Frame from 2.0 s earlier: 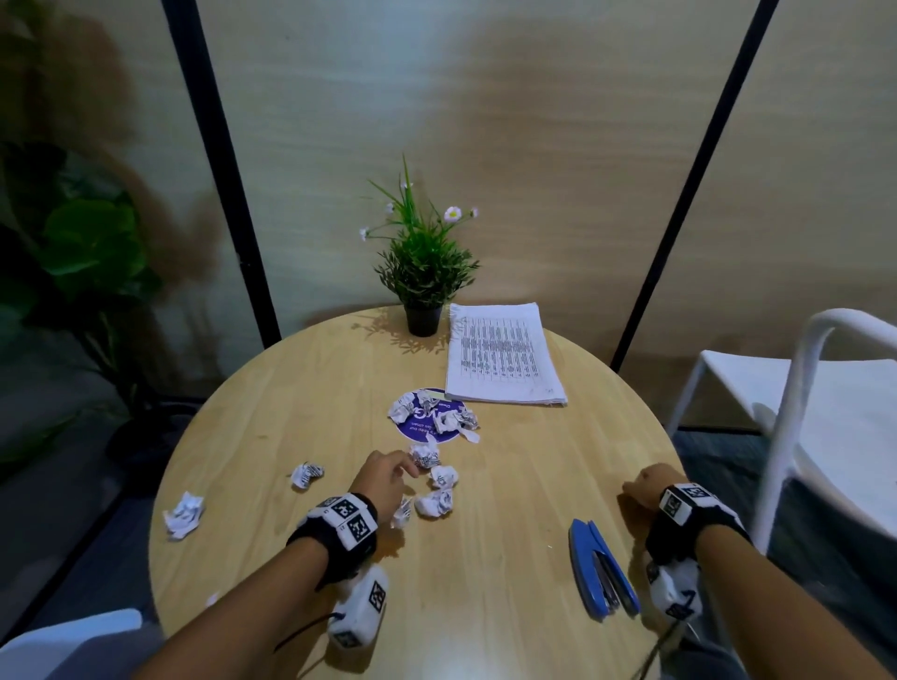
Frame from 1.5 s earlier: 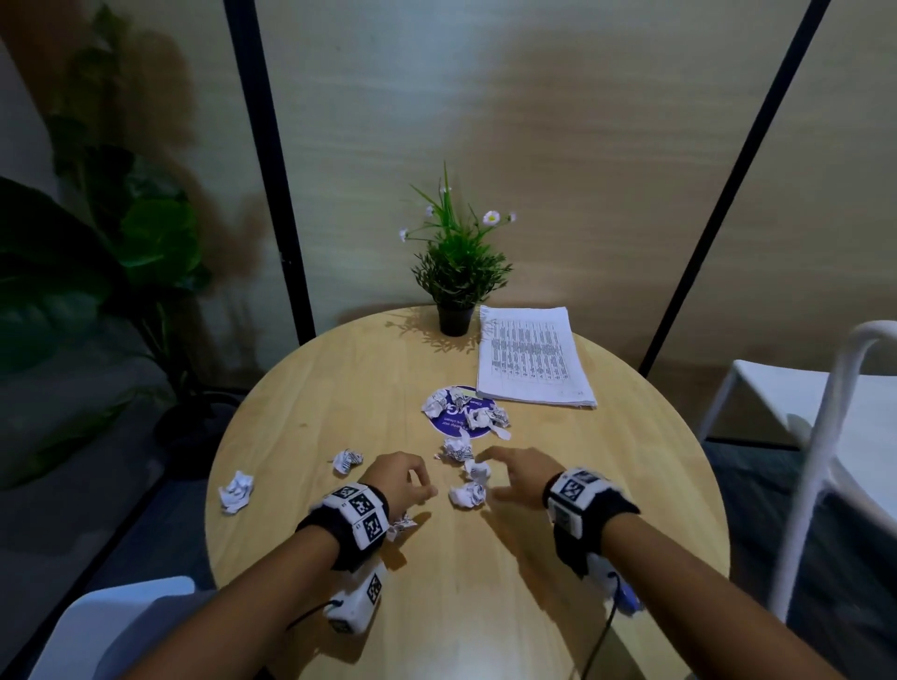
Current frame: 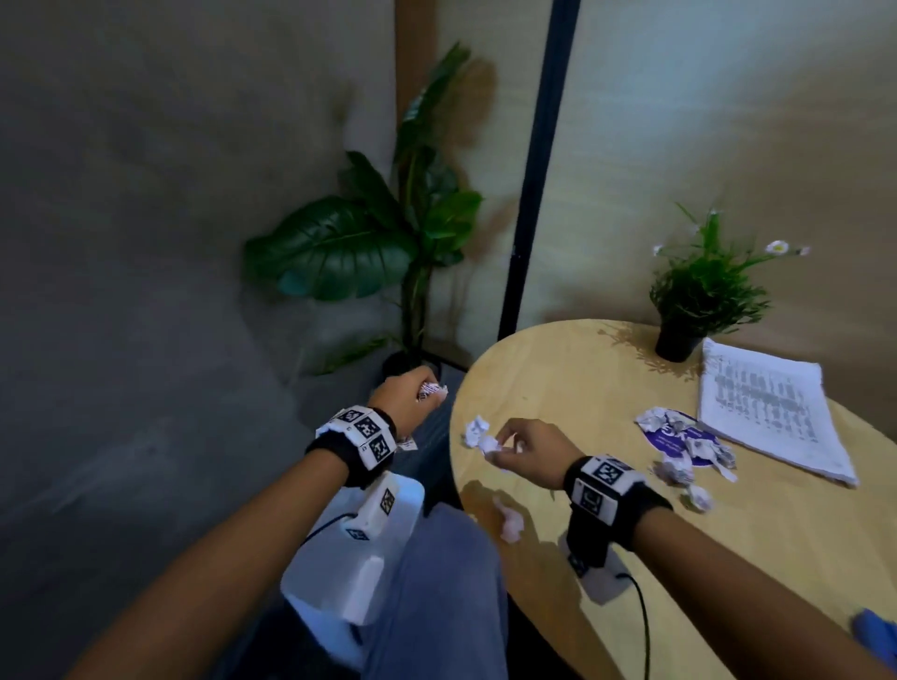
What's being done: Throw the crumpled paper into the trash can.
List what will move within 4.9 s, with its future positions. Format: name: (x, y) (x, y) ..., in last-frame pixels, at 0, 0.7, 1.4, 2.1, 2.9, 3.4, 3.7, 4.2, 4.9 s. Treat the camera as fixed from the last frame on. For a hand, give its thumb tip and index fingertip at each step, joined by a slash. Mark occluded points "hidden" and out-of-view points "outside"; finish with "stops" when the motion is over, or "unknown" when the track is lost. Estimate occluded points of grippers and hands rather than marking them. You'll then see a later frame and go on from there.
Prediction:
crumpled printed paper ball: (432, 391) (346, 473) hidden hidden hidden hidden hidden hidden hidden
crumpled white paper ball: (491, 444) (386, 456) hidden hidden hidden hidden hidden hidden hidden
left hand: (445, 391)/(432, 395) (354, 471)/(350, 477) (340, 529)/(348, 503) (456, 447)/(466, 438) (518, 533)/(534, 509) (544, 428)/(525, 421) (512, 453)/(507, 406) (542, 427)/(546, 426) (663, 425)/(664, 391)
right hand: (487, 452)/(496, 448) (384, 472)/(374, 462) (345, 488)/(352, 472) (531, 441)/(525, 436) (691, 491)/(701, 490) (665, 462)/(685, 443) (652, 478)/(670, 464) (727, 461)/(730, 446) (731, 469)/(732, 467)

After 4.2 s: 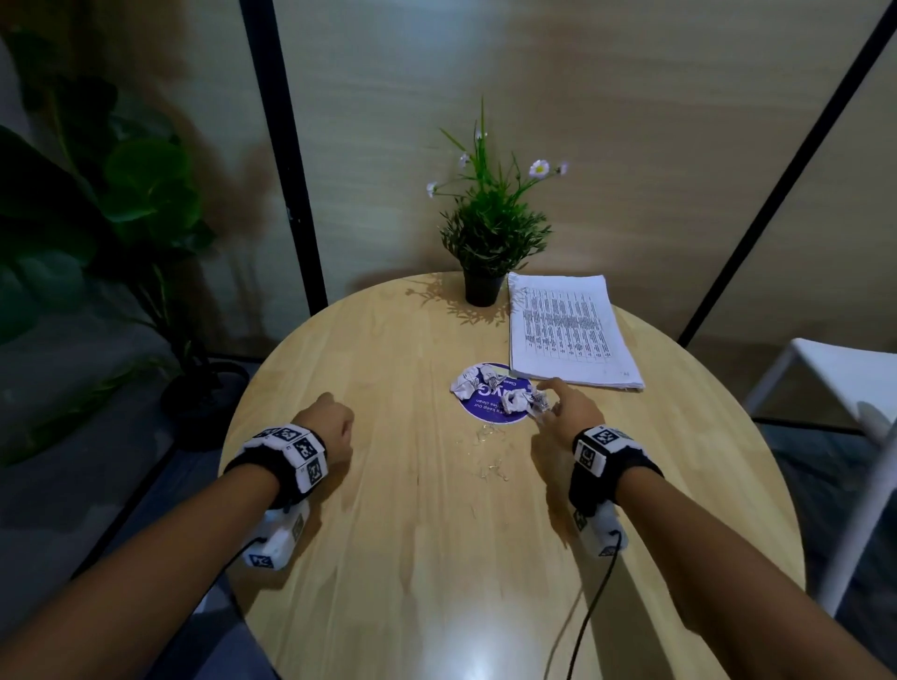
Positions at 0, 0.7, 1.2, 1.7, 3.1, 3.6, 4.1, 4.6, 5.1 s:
crumpled printed paper wad: (465, 384) (471, 377) (451, 399) (199, 494) hidden hidden hidden hidden hidden
small crumpled printed paper: (540, 402) (539, 411) (538, 419) (320, 447) hidden hidden hidden hidden hidden
crumpled paper scraps: (514, 400) (514, 400) (514, 400) (514, 400) (514, 400) (514, 400) (514, 400) (514, 400) (500, 381)
left hand: (343, 440)/(342, 442) (478, 388)/(473, 348) (450, 409)/(452, 399) (204, 523)/(221, 493) outside/(18, 659) (10, 647)/(35, 612) (119, 575)/(143, 561) (414, 434)/(423, 429) (481, 391)/(498, 370)
right hand: (539, 410)/(541, 390) (545, 414)/(547, 410) (531, 431)/(527, 422) (295, 460)/(292, 457) outside/(29, 620) (27, 594)/(0, 609) (236, 493)/(223, 491) (495, 445)/(501, 421) (509, 424)/(500, 409)

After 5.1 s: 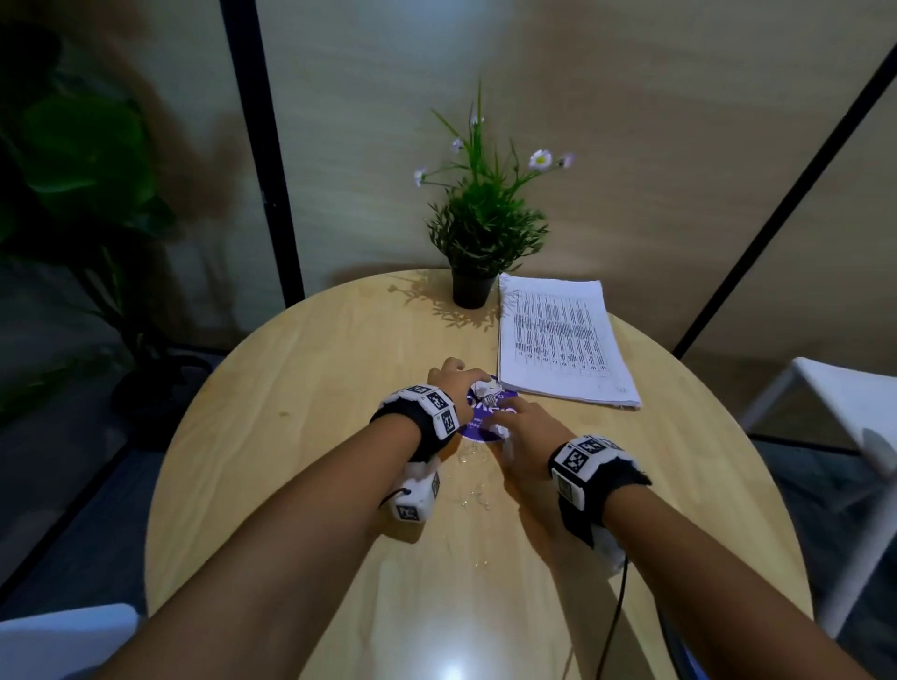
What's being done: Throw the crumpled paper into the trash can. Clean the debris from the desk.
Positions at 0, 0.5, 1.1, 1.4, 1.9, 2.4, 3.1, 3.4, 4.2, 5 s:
crumpled paper scraps: (486, 394) (411, 418) (267, 465) outside outside hidden hidden hidden hidden hidden
torn white paper strip: (505, 442) (530, 459) (408, 516) (166, 560) outside hidden hidden hidden hidden hidden
blue stapler: (696, 645) (696, 645) (696, 645) (696, 645) (696, 645) (696, 645) (696, 645) (690, 631) (720, 524) (728, 533)
left hand: (464, 404)/(484, 381) (482, 417)/(481, 416) (268, 470)/(264, 468) outside/(18, 646) outside outside (352, 590)/(321, 509) (364, 569)/(307, 505) (465, 535)/(435, 458) (464, 570)/(442, 476)
right hand: (494, 444)/(485, 426) (528, 457)/(527, 461) (426, 513)/(394, 546) (163, 568)/(159, 573) outside outside (559, 660)/(564, 598) outside/(687, 587) (671, 584)/(685, 527) (483, 590)/(524, 493)

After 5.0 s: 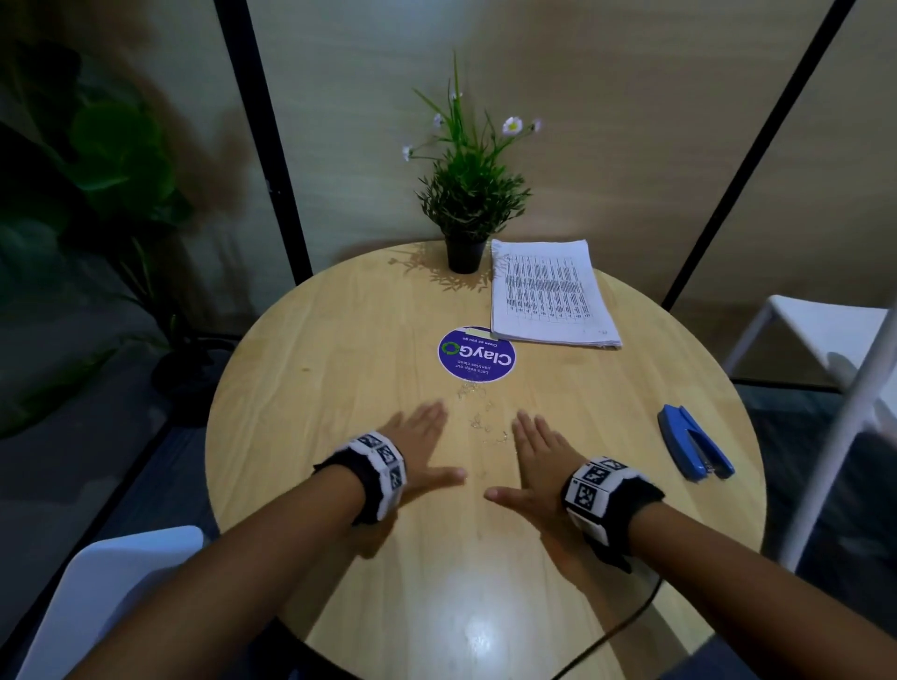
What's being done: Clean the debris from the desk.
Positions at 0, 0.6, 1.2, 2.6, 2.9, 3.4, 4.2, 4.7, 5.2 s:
bunch of loose metal staples: (485, 423) (485, 423) (471, 421) (485, 497) (485, 497) (485, 497) (485, 497) (463, 516) (466, 525)
left hand: (466, 477)/(445, 409) (450, 384)/(426, 337) (472, 421)/(468, 381) (437, 466)/(409, 407) (434, 489)/(415, 419) (502, 585)/(474, 491) (283, 459)/(255, 400) (423, 570)/(417, 474) (434, 619)/(434, 672)
right hand: (482, 490)/(516, 419) (516, 393)/(541, 360) (468, 422)/(468, 384) (505, 443)/(526, 399) (483, 399)/(499, 373) (487, 519)/(479, 479) (517, 512)/(559, 441) (436, 584)/(467, 481) (597, 556)/(628, 668)

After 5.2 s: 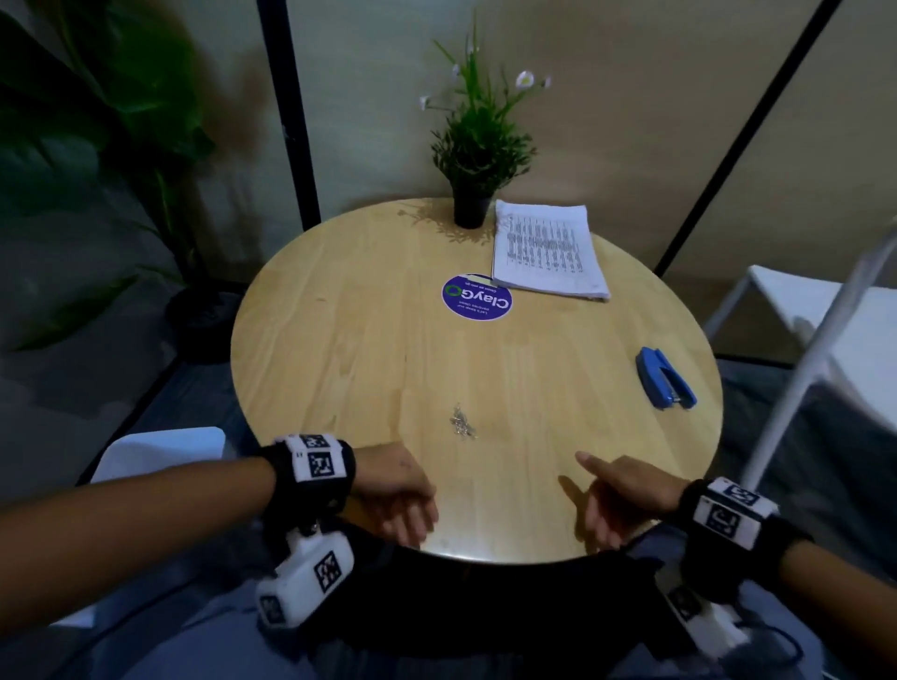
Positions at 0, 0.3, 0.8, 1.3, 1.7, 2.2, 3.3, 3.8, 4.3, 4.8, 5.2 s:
bunch of loose metal staples: (461, 423) (461, 423) (459, 423) (462, 423) (462, 423) hidden hidden (461, 441) (494, 420) (503, 419) (505, 421)
left hand: (432, 489)/(432, 523) (484, 502)/(489, 540) (443, 380)/(458, 395) (411, 444)/(371, 382) (479, 449)/(451, 383) (466, 453)/(469, 414) (431, 443)/(440, 426) (445, 450)/(447, 429) (480, 445)/(474, 417) (482, 449)/(481, 439) (473, 440)/(479, 438)
right hand: (572, 451)/(590, 530) (505, 459)/(519, 535) (484, 373)/(479, 412) (567, 443)/(611, 406) (470, 446)/(486, 389) (462, 498)/(471, 387) (458, 438)/(452, 435) (474, 425)/(469, 425) (502, 419)/(497, 418) (509, 423)/(506, 420) (511, 426)/(507, 424)

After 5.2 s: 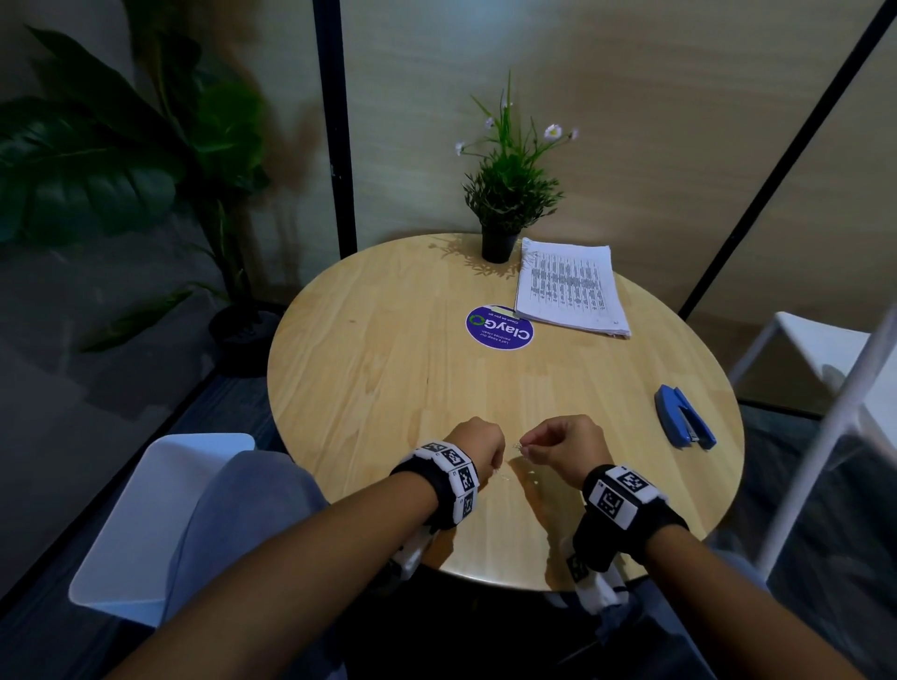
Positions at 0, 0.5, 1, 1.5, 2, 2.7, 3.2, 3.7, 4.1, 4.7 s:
bunch of loose metal staples: (520, 447) (510, 440) (407, 378) hidden hidden hidden hidden hidden hidden hidden
left hand: (488, 463)/(493, 462) (482, 460)/(485, 457) (355, 362)/(358, 357) (161, 432)/(161, 424) (149, 474)/(158, 464) (136, 473)/(144, 469) (122, 478)/(126, 474) (202, 402)/(231, 362) (382, 407)/(373, 368) (496, 515)/(472, 435)
right hand: (525, 452)/(522, 449) (514, 444)/(512, 442) (413, 382)/(412, 378) (198, 400)/(190, 399) (167, 434)/(152, 441) (146, 444)/(147, 439) (123, 419)/(147, 416) (301, 364)/(250, 350) (515, 405)/(495, 373) (500, 510)/(497, 439)

